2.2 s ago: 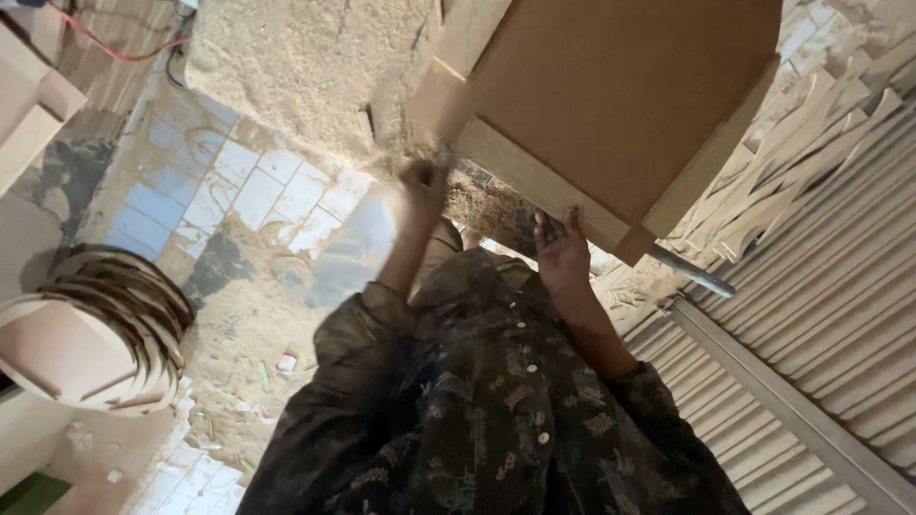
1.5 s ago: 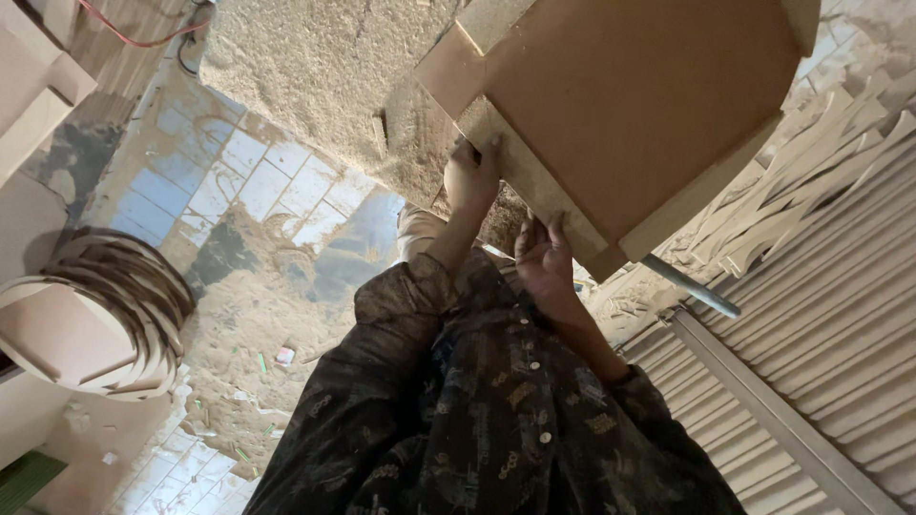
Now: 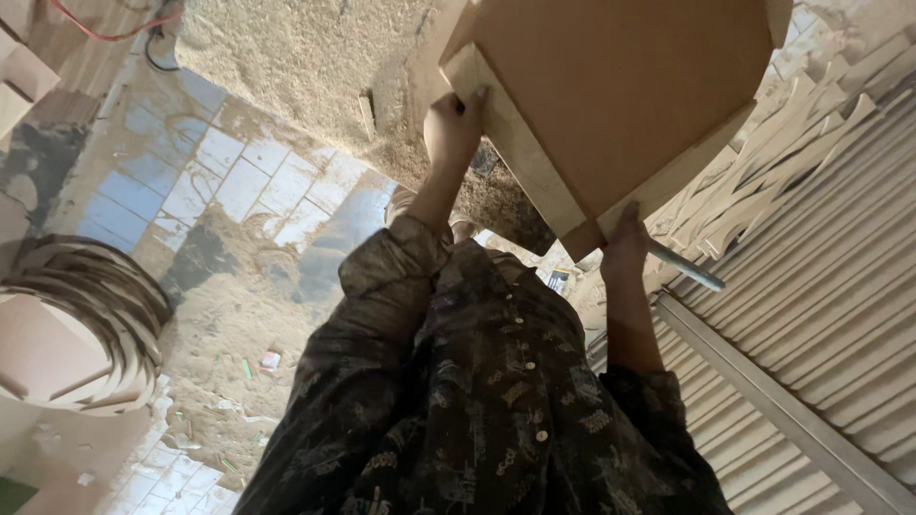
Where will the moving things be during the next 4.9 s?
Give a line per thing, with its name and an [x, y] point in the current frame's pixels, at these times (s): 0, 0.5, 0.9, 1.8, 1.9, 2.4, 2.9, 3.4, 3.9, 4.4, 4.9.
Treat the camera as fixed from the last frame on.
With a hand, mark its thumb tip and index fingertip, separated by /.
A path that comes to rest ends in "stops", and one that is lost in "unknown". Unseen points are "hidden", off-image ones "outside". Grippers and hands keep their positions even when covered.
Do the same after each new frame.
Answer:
brown MDF panel with rounded edge strips: [615, 79] [619, 72] [610, 75] [637, 46] [617, 69] [622, 73] [620, 72] [622, 66] [636, 49] [620, 69] [626, 57]
left hand: [484, 105]/[475, 130] [485, 69]/[470, 99] [490, 84]/[477, 113] [520, 25]/[493, 60] [500, 42]/[482, 78] [490, 41]/[472, 70] [485, 39]/[468, 65] [492, 102]/[472, 99] [495, 78]/[476, 99] [478, 86]/[464, 106] [479, 56]/[463, 71]
right hand: [639, 204]/[616, 205] [605, 205]/[602, 204] [583, 218]/[577, 212] [582, 187]/[573, 182] [569, 205]/[557, 203] [576, 204]/[567, 198] [567, 209]/[556, 204] [569, 197]/[560, 192] [561, 170]/[547, 169] [537, 203]/[538, 199] [575, 177]/[561, 180]

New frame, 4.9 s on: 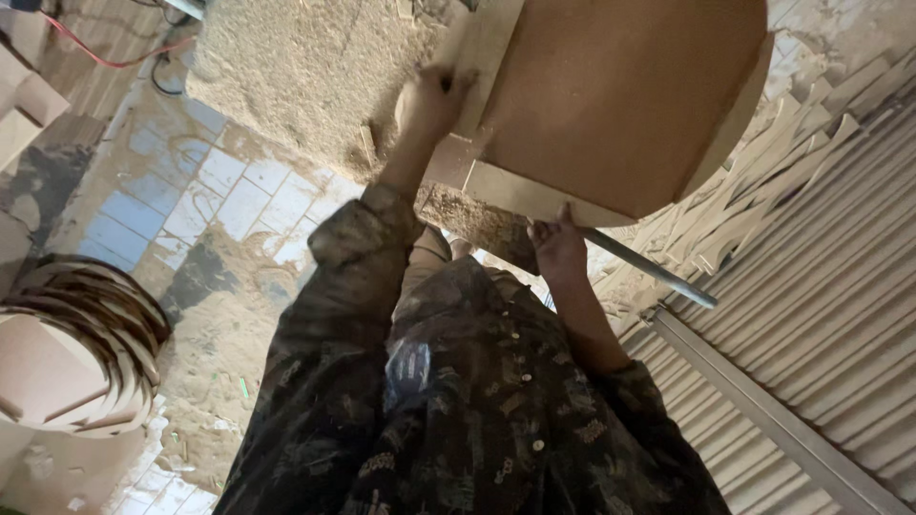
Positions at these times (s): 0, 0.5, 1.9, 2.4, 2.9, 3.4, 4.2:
brown MDF panel with rounded edge strips: [615, 86] [604, 94] [642, 34] [632, 45] [603, 89] stops
left hand: [475, 86]/[460, 99] [464, 82]/[448, 102] [513, 80]/[499, 102] [505, 98]/[488, 124] [469, 152]/[462, 171] [467, 125]/[454, 144] [491, 136]/[484, 141]
right hand: [569, 199]/[556, 201] [553, 200]/[540, 195] [576, 112]/[549, 112] [605, 153]/[588, 149] [657, 193]/[632, 188] [633, 203]/[605, 198] [607, 207]/[588, 215]

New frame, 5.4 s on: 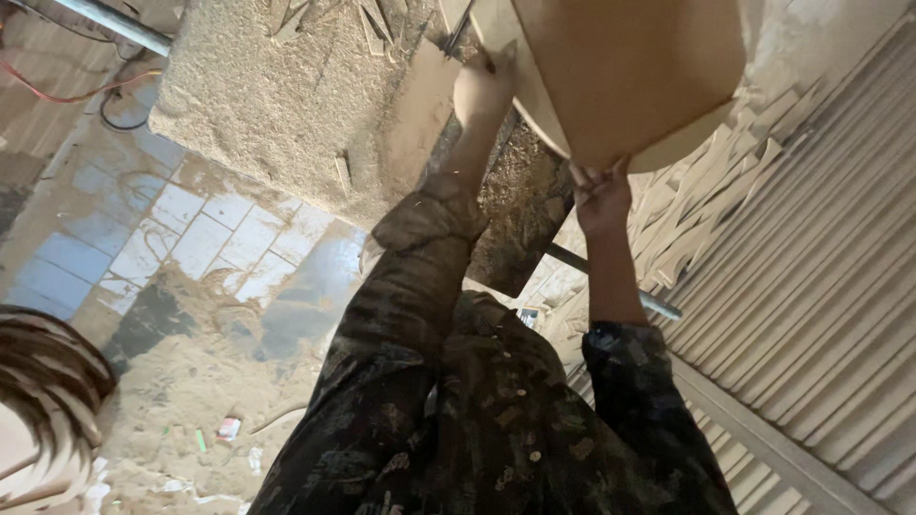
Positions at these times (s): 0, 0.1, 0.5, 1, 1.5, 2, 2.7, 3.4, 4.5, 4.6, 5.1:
brown MDF panel with rounded edge strips: [627, 40] [600, 51] [562, 122] [564, 120] [558, 125] [565, 113] [573, 102] [573, 98] [606, 49] [604, 45] [600, 55]
left hand: [511, 55]/[500, 82] [503, 80]/[486, 107] [465, 175]/[454, 193] [464, 172]/[461, 194] [455, 164]/[447, 182] [452, 120]/[441, 145] [468, 112]/[456, 132] [468, 118]/[454, 138] [497, 46]/[483, 71] [493, 47]/[492, 73] [488, 54]/[482, 84]
right hand: [631, 133]/[602, 129] [623, 149]/[599, 149] [589, 232]/[564, 230] [589, 227]/[562, 225] [560, 245]/[553, 233] [547, 223]/[507, 228] [549, 204]/[508, 208] [559, 210]/[523, 213] [579, 159]/[536, 162] [578, 155]/[534, 157] [582, 163]/[544, 169]

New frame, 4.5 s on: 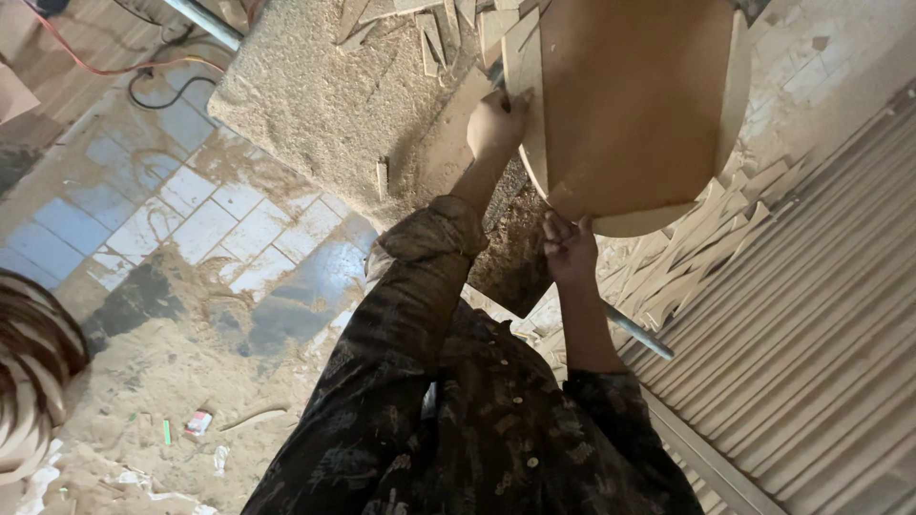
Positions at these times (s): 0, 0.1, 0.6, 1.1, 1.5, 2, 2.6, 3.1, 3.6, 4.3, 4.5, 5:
brown MDF panel with rounded edge strips: [633, 100] [632, 96] [627, 105] [607, 128] [605, 128] [603, 134] [601, 138] [616, 122] [602, 144] [592, 152] stops
left hand: [534, 83]/[517, 103] [530, 84]/[525, 106] [526, 90]/[514, 115] [505, 118]/[491, 139] [509, 140]/[503, 161] [506, 164]/[494, 180] [499, 150]/[488, 161] [513, 123]/[501, 132] [506, 132]/[501, 149] [481, 165]/[472, 176] [482, 161]/[473, 173] [488, 145]/[480, 154]
right hand: [595, 196]/[554, 193] [595, 192]/[553, 188] [599, 200]/[562, 200] [612, 235]/[593, 224] [605, 238]/[580, 232] [593, 240]/[574, 241] [572, 248]/[557, 239] [581, 225]/[566, 226] [581, 239]/[561, 233] [558, 261]/[542, 255] [559, 261]/[539, 253] [554, 245]/[540, 237]

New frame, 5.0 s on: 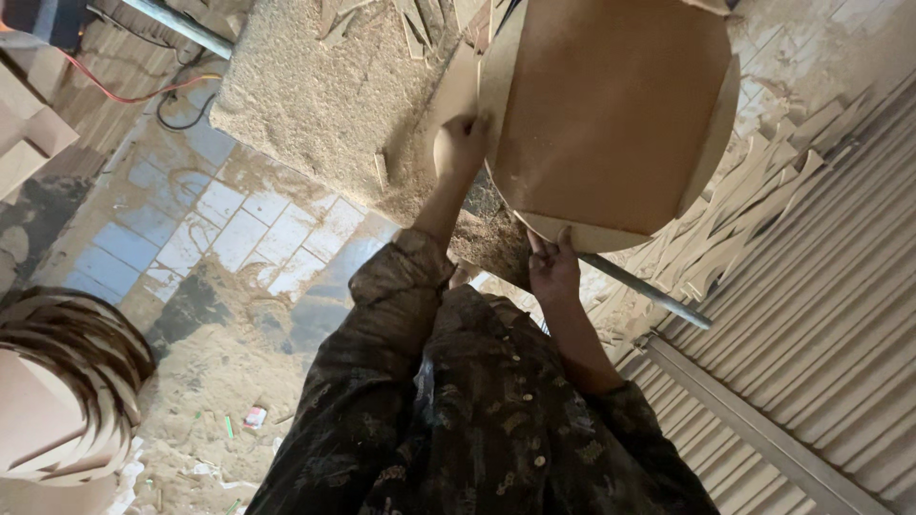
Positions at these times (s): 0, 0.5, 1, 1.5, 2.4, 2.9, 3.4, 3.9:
brown MDF panel with rounded edge strips: [608, 114] [609, 123] [618, 111] [608, 123] [680, 102] [576, 20] outside outside
left hand: [492, 123]/[486, 133] [491, 144]/[486, 166] [499, 112]/[492, 133] [496, 94]/[481, 116] [379, 245]/[378, 259] [358, 440]/[360, 457] [343, 507]/[362, 503] outside
right hand: [571, 219]/[557, 213] [549, 216]/[528, 209] [553, 191]/[522, 190] [527, 190]/[498, 190] [656, 180]/[638, 167] [610, 191]/[580, 167] outside/[60, 505] outside

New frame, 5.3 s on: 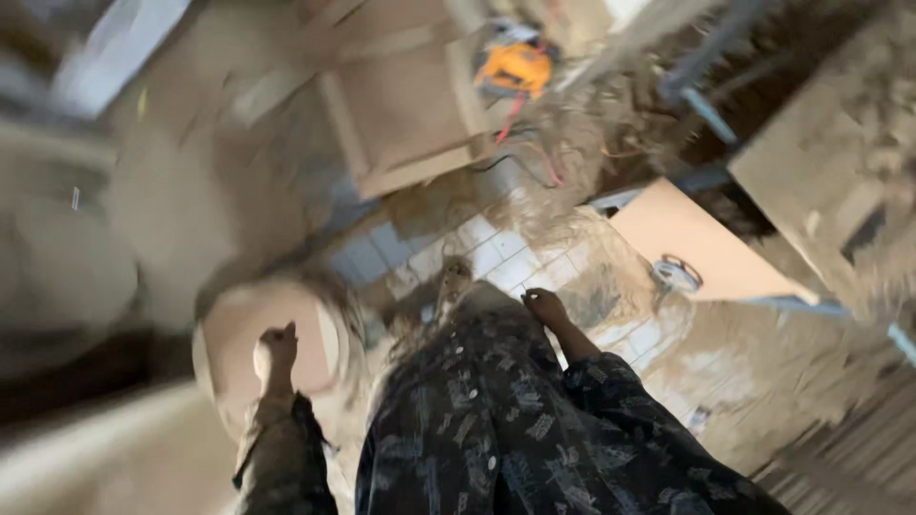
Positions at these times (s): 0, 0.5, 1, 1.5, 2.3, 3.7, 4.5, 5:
square MDF panel with straight edge strips: [404, 112] [404, 112] [404, 112] [405, 110] [392, 83] [716, 155] [856, 63] outside
left hand: [299, 312]/[294, 326] [367, 212]/[344, 218] [356, 171]/[336, 177] [376, 151]/[370, 167] [367, 125]/[349, 133] [687, 213]/[674, 211] [877, 100]/[847, 129] outside
right hand: [512, 290]/[517, 288] [544, 296]/[557, 298] [471, 423]/[474, 420] [469, 419]/[473, 415] [448, 368]/[452, 362] [531, 452]/[526, 451] [666, 421]/[660, 420] [755, 438]/[746, 436]

